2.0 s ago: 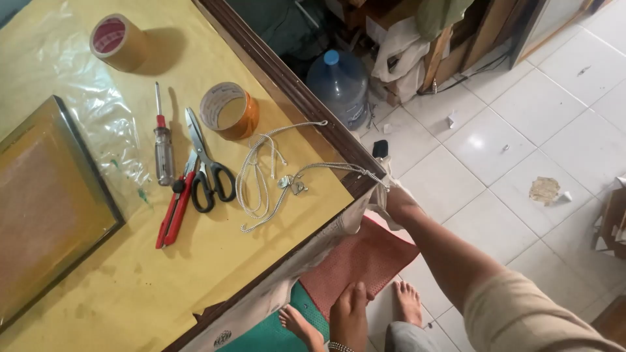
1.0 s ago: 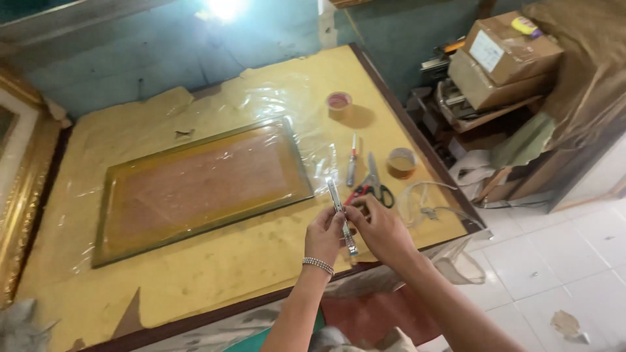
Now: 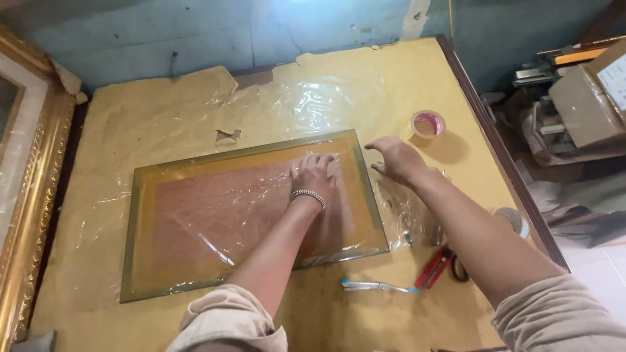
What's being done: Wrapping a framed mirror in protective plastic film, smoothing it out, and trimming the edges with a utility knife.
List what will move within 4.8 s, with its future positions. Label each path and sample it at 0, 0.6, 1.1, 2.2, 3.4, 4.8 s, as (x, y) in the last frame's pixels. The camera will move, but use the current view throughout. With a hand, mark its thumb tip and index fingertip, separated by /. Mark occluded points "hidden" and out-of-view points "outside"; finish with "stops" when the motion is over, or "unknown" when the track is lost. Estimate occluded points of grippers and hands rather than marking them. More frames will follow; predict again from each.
silver stapler with blue tips: (379, 286) (379, 286) (379, 286) (379, 286) (379, 286) (384, 158)
left hand: (333, 177)/(332, 160) (341, 162)/(333, 161) (319, 156)/(331, 154) (329, 161)/(317, 164) (350, 207)/(344, 182) (365, 186)/(354, 157)
right hand: (375, 166)/(370, 148) (369, 155)/(371, 148) (385, 140)/(376, 143) (377, 145)/(387, 153) (369, 189)/(376, 167) (373, 156)/(366, 145)

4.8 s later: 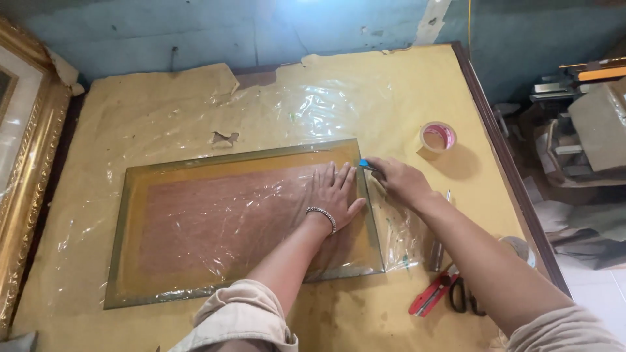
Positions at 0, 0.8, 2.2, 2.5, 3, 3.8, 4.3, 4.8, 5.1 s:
silver stapler with blue tips: (383, 173) (393, 168) (217, 238) (200, 222) (222, 212) (122, 225) (127, 283) (144, 318) (144, 318)
clear plastic film sheet: (243, 191) (243, 191) (243, 191) (243, 191) (228, 198) (217, 196) (247, 188) stops
left hand: (363, 201)/(353, 169) (363, 200)/(356, 164) (130, 235)/(113, 212) (128, 234)/(117, 235) (75, 262)/(49, 254) (38, 280)/(37, 280) (68, 271)/(60, 269) (72, 276)/(57, 258) (81, 281)/(77, 257)
right hand: (372, 171)/(365, 159) (375, 171)/(354, 156) (205, 249)/(212, 240) (191, 236)/(195, 222) (202, 221)/(211, 218) (97, 247)/(95, 236) (100, 302)/(107, 284) (109, 278)/(113, 251) (148, 265)/(170, 232)

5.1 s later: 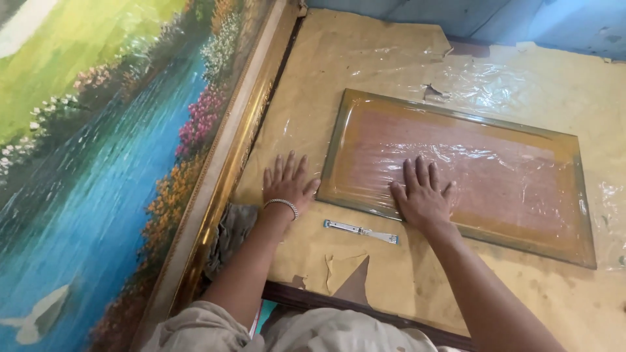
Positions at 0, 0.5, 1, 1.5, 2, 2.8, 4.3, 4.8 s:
clear plastic film sheet: (452, 154) (452, 154) (448, 143) (442, 135) (442, 134) (449, 156) (439, 151) (441, 152)
left hand: (318, 178)/(305, 158) (316, 124)/(311, 106) (332, 105)/(338, 92) (332, 103)/(333, 88) (371, 150)/(373, 127) (302, 165)/(300, 144) (298, 140)/(304, 139) (307, 149)/(303, 146)
right hand: (390, 183)/(405, 162) (351, 123)/(354, 105) (344, 85)/(353, 89) (340, 75)/(351, 97) (379, 130)/(378, 116) (346, 185)/(347, 145) (345, 153)/(342, 141) (345, 156)/(349, 152)

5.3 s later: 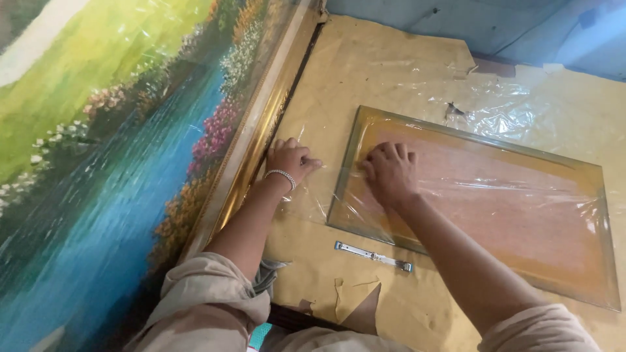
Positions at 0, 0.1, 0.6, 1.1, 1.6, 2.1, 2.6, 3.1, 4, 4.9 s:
silver stapler with blue tips: (374, 256) (374, 256) (374, 256) (374, 256) (374, 256) (380, 217) (364, 175) (368, 175) (378, 183) (368, 172)
left hand: (319, 163)/(307, 164) (319, 163)/(306, 164) (322, 159)/(320, 146) (343, 197)/(338, 169) (339, 195)/(340, 170) stops
right hand: (358, 169)/(367, 165) (338, 192)/(341, 179) (331, 203)/(337, 169) (358, 197)/(370, 165) (354, 226)/(362, 200) (377, 219)/(377, 209) (355, 174)/(348, 162) (354, 177)/(344, 164) (383, 142)/(381, 160) (354, 174)/(346, 159)

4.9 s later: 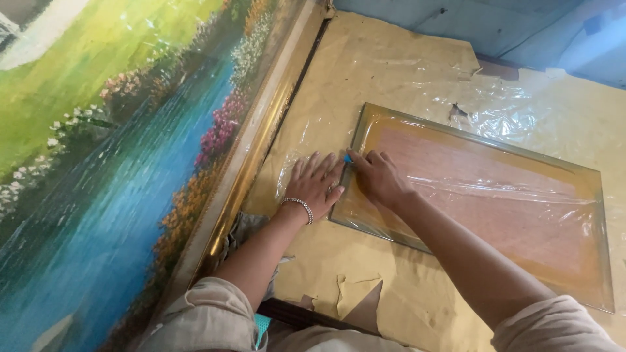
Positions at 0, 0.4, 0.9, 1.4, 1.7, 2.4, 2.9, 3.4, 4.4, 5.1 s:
silver stapler with blue tips: (372, 168) (378, 172) (375, 164) (405, 204) (450, 252) (489, 300) stops
clear plastic film sheet: (468, 179) (468, 179) (468, 179) (468, 179) (468, 179) (468, 179) (468, 179) (468, 179) (455, 166) (476, 159)
left hand: (341, 189)/(343, 163) (340, 187)/(344, 161) (343, 188)/(341, 159) (357, 196)/(359, 172) (422, 249)/(420, 214) (510, 247)/(511, 214) (509, 208)/(494, 191) (507, 135)/(500, 125) (586, 151)/(579, 134) (555, 158)/(549, 153)
right hand: (357, 170)/(350, 154) (357, 172)/(348, 154) (363, 166)/(359, 149) (406, 211)/(405, 200) (446, 256)/(451, 242) (510, 252)/(517, 226) (564, 204)/(575, 185) (515, 157)/(513, 145) (574, 128)/(580, 109) (603, 91)/(615, 93)

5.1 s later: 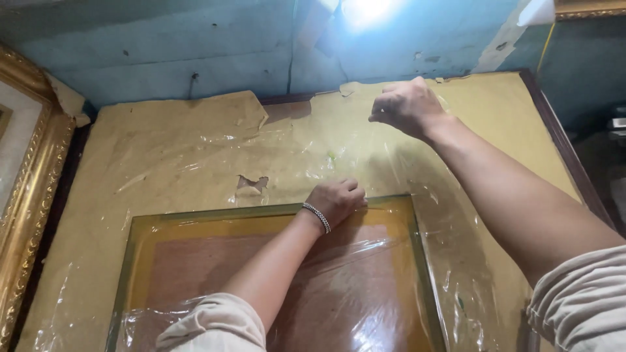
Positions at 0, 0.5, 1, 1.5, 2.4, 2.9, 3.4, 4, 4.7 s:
clear plastic film sheet: (269, 244) (267, 316) (269, 307) (272, 315) (242, 333) (227, 344) (217, 341) (250, 301) (219, 325)
left hand: (362, 202)/(352, 201) (307, 258)/(321, 247) (291, 311)/(288, 311) outside/(201, 316) (119, 326)/(109, 289) (69, 314)/(73, 318) (47, 303)/(60, 296) (96, 219)/(105, 220) (108, 262)/(113, 234)
right hand: (369, 118)/(380, 117) (405, 294)/(402, 293) (464, 325)/(444, 304) (337, 331)/(345, 299) (211, 300)/(211, 295) (209, 345)/(204, 342) (175, 317)/(182, 308) (122, 275)/(131, 248) (111, 283)/(124, 246)

